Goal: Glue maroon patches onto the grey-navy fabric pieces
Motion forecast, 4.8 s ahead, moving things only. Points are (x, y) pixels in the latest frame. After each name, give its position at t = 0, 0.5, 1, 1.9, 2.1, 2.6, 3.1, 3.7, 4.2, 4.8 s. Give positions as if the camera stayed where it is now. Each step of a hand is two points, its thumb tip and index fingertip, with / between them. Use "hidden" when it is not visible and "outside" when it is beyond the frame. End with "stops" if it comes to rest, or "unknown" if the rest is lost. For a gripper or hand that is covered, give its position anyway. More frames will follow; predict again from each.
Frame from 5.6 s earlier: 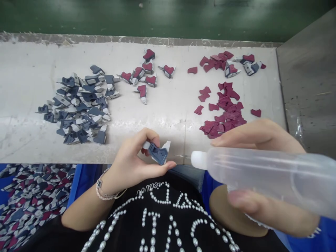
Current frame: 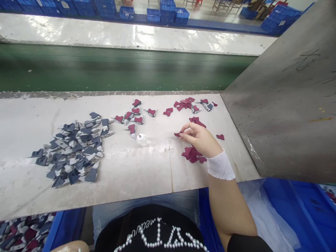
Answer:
grey-navy piece: hidden hidden (140, 195) (146, 166) (147, 166) (147, 172) (150, 171) (152, 180) (153, 179) (151, 171)
maroon patch: (178, 134) (178, 136) (174, 139) (150, 166) (150, 167) (151, 173) (149, 176) (150, 186) (152, 185) (152, 175)
right hand: (180, 134)/(182, 135) (180, 135)/(181, 136) (177, 139)/(182, 141) (153, 163)/(157, 164) (153, 164)/(158, 165) (153, 166)/(153, 169) (154, 170)/(155, 175) (157, 181)/(153, 181) (160, 179)/(155, 183) (159, 177)/(148, 167)

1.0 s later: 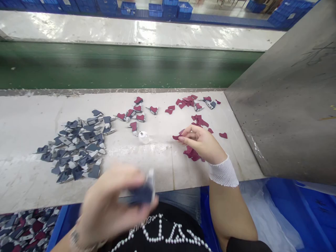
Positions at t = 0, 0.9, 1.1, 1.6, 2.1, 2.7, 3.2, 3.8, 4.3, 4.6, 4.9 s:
grey-navy piece: (142, 192) (149, 164) (149, 164) (149, 169) (152, 169) (154, 177) (155, 177) (153, 168) (149, 173) (153, 172) (154, 171)
maroon patch: (176, 137) (152, 163) (152, 164) (153, 171) (151, 174) (152, 183) (154, 183) (154, 173) hidden hidden hidden
left hand: (148, 176)/(146, 161) (157, 167)/(151, 160) (156, 169)/(153, 162) (156, 178)/(152, 168) (154, 179)/(152, 171) (154, 191)/(152, 177) (155, 191)/(154, 178) (153, 178)/(151, 167) (156, 175)/(149, 174) (157, 179)/(155, 176) (157, 178)/(158, 173)
right hand: (179, 137)/(184, 138) (155, 160)/(159, 162) (155, 161)/(160, 162) (155, 163)/(155, 167) (156, 167)/(157, 172) (159, 178)/(155, 178) (162, 176)/(157, 180) (161, 175)/(150, 164) (166, 176)/(142, 163) (161, 175)/(149, 167) (157, 176)/(152, 174)

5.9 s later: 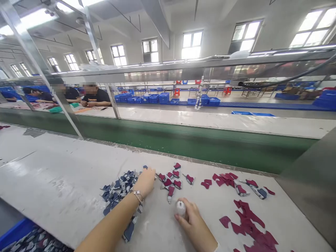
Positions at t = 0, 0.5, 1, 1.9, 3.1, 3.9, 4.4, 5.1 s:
clear plastic glue bottle: (181, 209) (235, 248) outside outside outside outside outside outside
grey-navy piece: (159, 194) (171, 224) (180, 247) outside outside outside outside outside
left hand: (160, 178)/(158, 174) (174, 211)/(172, 213) (181, 224)/(185, 238) outside outside outside outside outside
right hand: (176, 214)/(175, 203) outside/(225, 234) outside outside outside outside outside outside

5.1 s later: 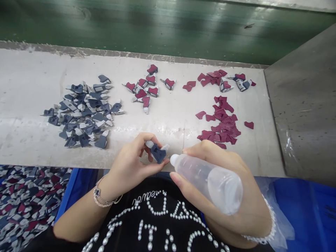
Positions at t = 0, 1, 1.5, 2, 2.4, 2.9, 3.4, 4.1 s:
clear plastic glue bottle: (208, 182) (214, 187) (264, 161) (170, 118) (159, 118) stops
grey-navy piece: (157, 152) (158, 153) (147, 151) (140, 151) (135, 155) (143, 152) (157, 143) (157, 141)
maroon patch: (201, 115) (201, 115) (201, 115) (201, 115) (200, 115) (200, 116) (193, 117) (180, 140)
left hand: (165, 160)/(159, 147) (167, 162)/(159, 146) (163, 164)/(144, 143) (156, 164)/(138, 147) (155, 171)/(133, 150) (159, 164)/(142, 147) (165, 151)/(160, 140) (164, 148)/(156, 141)
right hand: (173, 175)/(189, 169) (174, 178)/(189, 170) (205, 162)/(222, 133) (166, 124)/(165, 110) (177, 122)/(178, 108) (199, 119)/(202, 114) (195, 117)/(199, 119) (174, 144)/(176, 138)

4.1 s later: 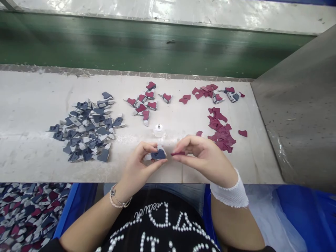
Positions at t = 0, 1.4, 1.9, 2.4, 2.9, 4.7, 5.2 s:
grey-navy piece: (157, 153) (156, 159) (157, 164) (164, 153) (164, 166) (162, 111) (162, 111)
maroon patch: (178, 153) (161, 160) (161, 166) (161, 158) hidden (163, 110) (163, 110)
maroon patch: (199, 134) (199, 134) (199, 134) (199, 134) (199, 134) (192, 133) (193, 134)
left hand: (164, 160)/(156, 153) (163, 167)/(157, 159) (162, 170)/(158, 163) (163, 161)/(159, 152) (171, 173)/(161, 174) unknown
right hand: (173, 156)/(174, 150) (165, 154)/(165, 151) (164, 156)/(163, 164) (165, 156)/(165, 160) (168, 171)/(168, 175) (194, 135)/(189, 132) (194, 137)/(190, 134)

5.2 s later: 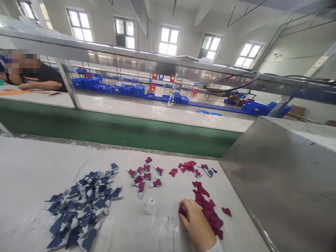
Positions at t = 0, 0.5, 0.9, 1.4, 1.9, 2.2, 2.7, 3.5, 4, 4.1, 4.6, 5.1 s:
clear plastic glue bottle: (151, 206) (151, 206) (151, 206) (166, 200) (186, 225) (185, 233) (184, 250) outside outside outside outside outside
grey-navy piece: (116, 193) (116, 193) (120, 193) (130, 242) (139, 244) (131, 240) outside outside outside stops
maroon patch: (182, 211) (178, 218) (175, 221) stops
right hand: (184, 215)/(180, 211) (179, 218)/(179, 220) (173, 221)/(170, 215) (165, 204)/(167, 191) (182, 224)/(183, 221) (185, 236)/(180, 233) outside/(171, 242) outside outside outside outside outside

